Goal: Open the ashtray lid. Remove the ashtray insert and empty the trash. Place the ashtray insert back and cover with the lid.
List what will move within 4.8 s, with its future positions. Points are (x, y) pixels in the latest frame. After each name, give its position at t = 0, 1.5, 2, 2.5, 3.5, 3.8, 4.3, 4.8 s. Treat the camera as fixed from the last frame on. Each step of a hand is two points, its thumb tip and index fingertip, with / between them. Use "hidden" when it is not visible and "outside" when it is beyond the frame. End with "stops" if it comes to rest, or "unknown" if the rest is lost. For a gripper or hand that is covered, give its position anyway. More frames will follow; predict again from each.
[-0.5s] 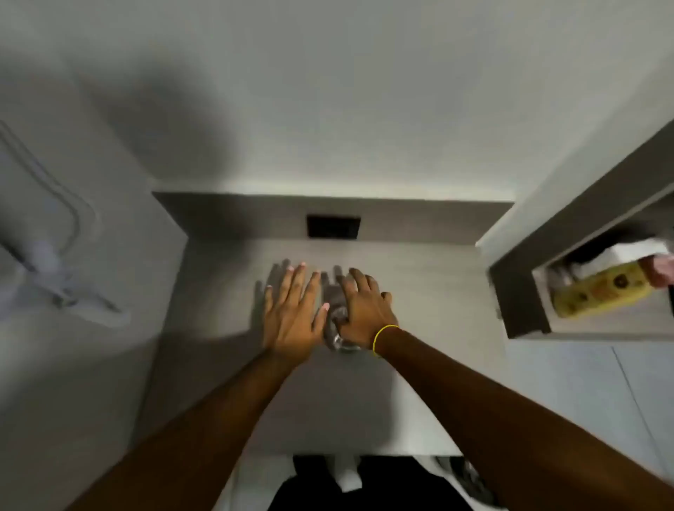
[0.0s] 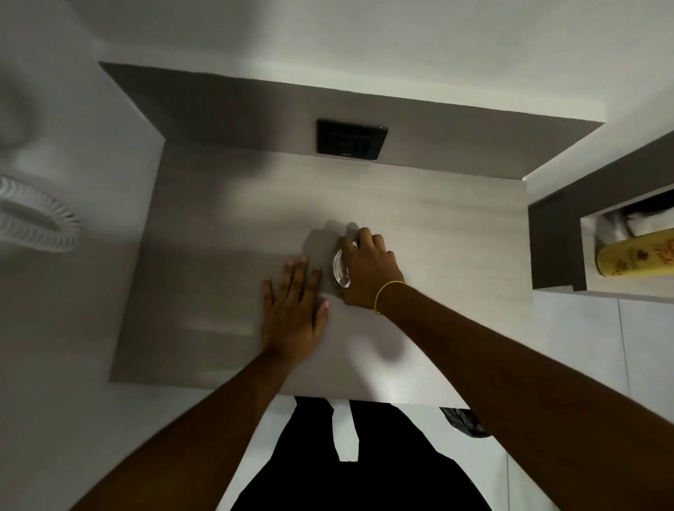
round steel ashtray lid with center hole: (355, 267) (418, 259) (424, 267) stops
round steel ashtray insert bowl: hidden (362, 267) (366, 261) (534, 321) (501, 400) (495, 396) (502, 399) (571, 406)
left hand: (324, 302)/(313, 269) (322, 300)/(311, 268) (432, 382)/(444, 352) (441, 366)/(458, 343) (445, 364)/(457, 342) (429, 360)/(456, 345) (442, 365)/(462, 347) (433, 365)/(459, 348)
right hand: (342, 298)/(346, 246) (394, 270)/(413, 233) (388, 254)/(375, 226) (549, 337)/(565, 311) (510, 411)/(509, 377) (506, 402)/(498, 373) (508, 404)/(516, 387) (582, 427)/(585, 417)

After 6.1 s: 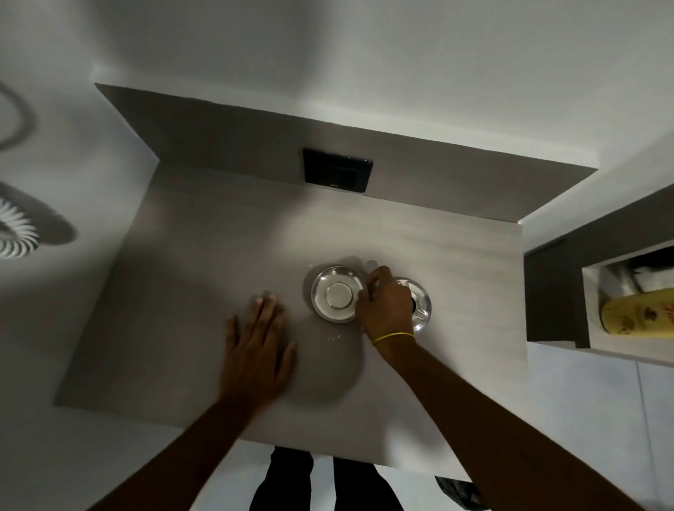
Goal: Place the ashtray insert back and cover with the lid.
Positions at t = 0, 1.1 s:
round steel ashtray lid with center hole: (409, 306) (341, 290)
left hand: (290, 344)/(281, 311) (291, 335)/(283, 296)
right hand: (364, 295)/(368, 285) (318, 309)/(344, 259)

